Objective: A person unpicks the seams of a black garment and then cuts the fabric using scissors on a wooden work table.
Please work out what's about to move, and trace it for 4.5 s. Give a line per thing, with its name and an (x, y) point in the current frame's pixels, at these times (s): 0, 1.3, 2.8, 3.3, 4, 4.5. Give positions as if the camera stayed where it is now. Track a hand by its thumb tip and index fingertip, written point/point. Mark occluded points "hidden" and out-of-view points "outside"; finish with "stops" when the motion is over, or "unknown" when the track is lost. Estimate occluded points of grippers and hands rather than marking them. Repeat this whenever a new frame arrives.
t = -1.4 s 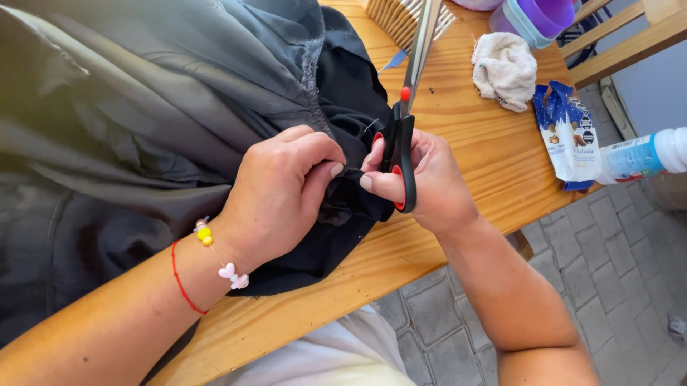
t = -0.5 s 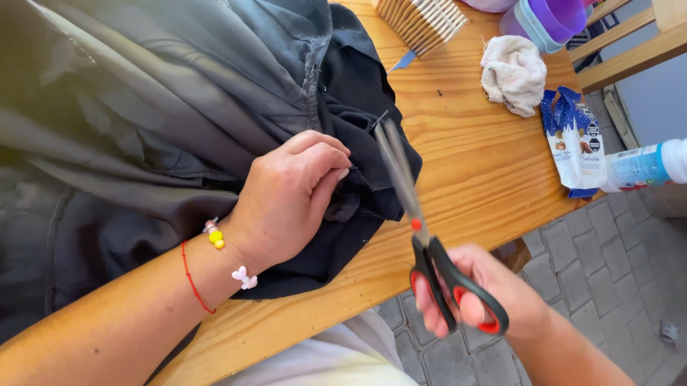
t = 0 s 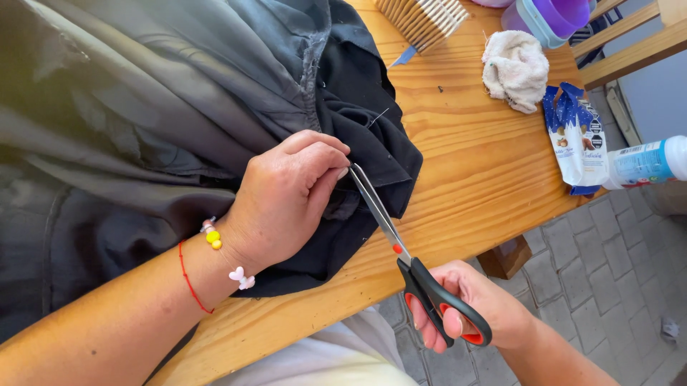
scissors with black and red handles: (401, 255) (478, 131) (430, 177) (400, 254) (398, 251) (482, 185)
right hand: (457, 325)/(421, 325) (423, 215)/(423, 183) (451, 275)/(403, 245) (442, 330)/(417, 319) (431, 327)/(417, 317) (457, 264)/(437, 253)

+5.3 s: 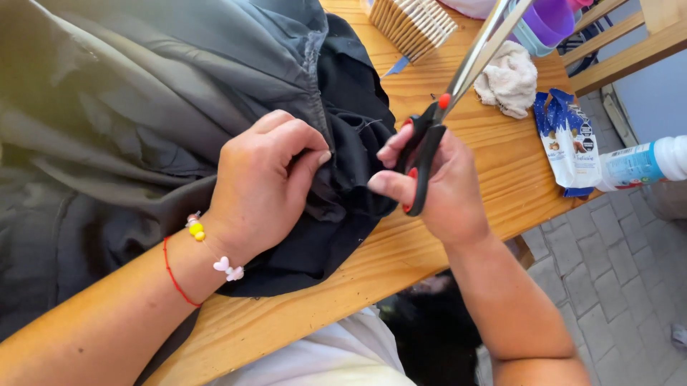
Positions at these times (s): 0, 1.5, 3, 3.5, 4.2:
scissors with black and red handles: (441, 107) (342, 47) (411, 232) (389, 242) (383, 241)
black garment: (188, 139) (124, 167) (179, 140) stops
left hand: (319, 147)/(318, 159) (275, 142)/(280, 126) (320, 149)/(325, 152) (317, 147)/(322, 149) (320, 151)/(322, 157)
right hand: (372, 176)/(394, 145) (313, 135)/(316, 106) (466, 291)/(422, 310) (443, 296)/(408, 317) (428, 295)/(400, 315)

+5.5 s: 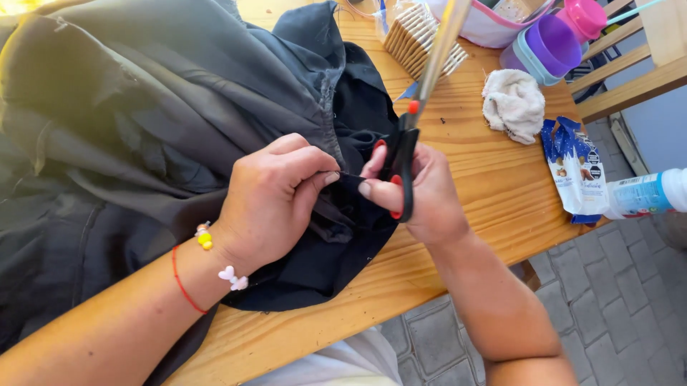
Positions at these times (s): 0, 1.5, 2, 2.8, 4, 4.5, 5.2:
scissors with black and red handles: (411, 114) (410, 262) (405, 265) (406, 266) (406, 270) (407, 128) (387, 124)
black garment: (199, 152) (207, 160) (209, 159) (212, 158) (210, 159) stops
left hand: (331, 169)/(335, 178) (333, 175)/(333, 189) (336, 175)/(336, 188) (327, 195)/(335, 201) (337, 175)/(342, 182) (333, 175)/(340, 186) (336, 184)/(335, 191)
right hand: (358, 185)/(371, 170) (468, 325)/(432, 335) (460, 326)/(430, 336) (447, 325)/(439, 332) (436, 327)/(423, 338) (354, 208)/(371, 174) (351, 190)/(360, 181)

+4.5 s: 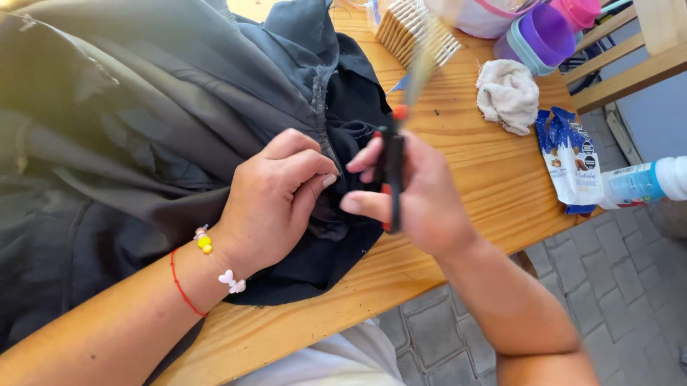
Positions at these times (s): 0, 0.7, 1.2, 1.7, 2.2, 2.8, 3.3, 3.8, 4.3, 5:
scissors with black and red handles: (398, 119) (379, 115) (384, 118) (407, 236) (393, 257) (395, 255) (405, 245) (351, 118) (387, 114) (391, 110)
left hand: (324, 168)/(332, 179) (328, 178)/(327, 184) (329, 175)/(332, 181) (321, 164)/(328, 177) (319, 163)/(327, 175) (323, 182)/(326, 189) (316, 164)/(327, 178) (318, 166)/(327, 176) (330, 177)/(327, 182) (330, 176)/(332, 177)
right hand: (347, 201)/(363, 167) (344, 184)/(353, 174) (344, 186)/(358, 179) (458, 303)/(414, 303) (432, 320)/(416, 324) (429, 313)/(426, 321) (428, 301)/(426, 308) (327, 189)/(342, 166) (342, 185)/(356, 170) (341, 183)/(353, 166)

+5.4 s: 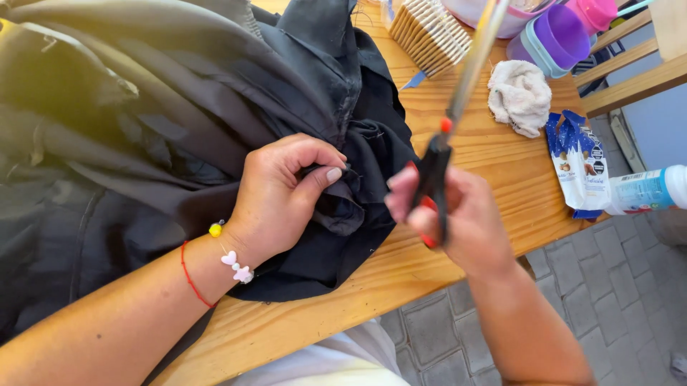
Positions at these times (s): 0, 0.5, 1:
scissors with black and red handles: (444, 131) (407, 259) (405, 256)
right hand: (409, 214)/(396, 190) (455, 321)/(426, 329) (441, 321)/(425, 326)

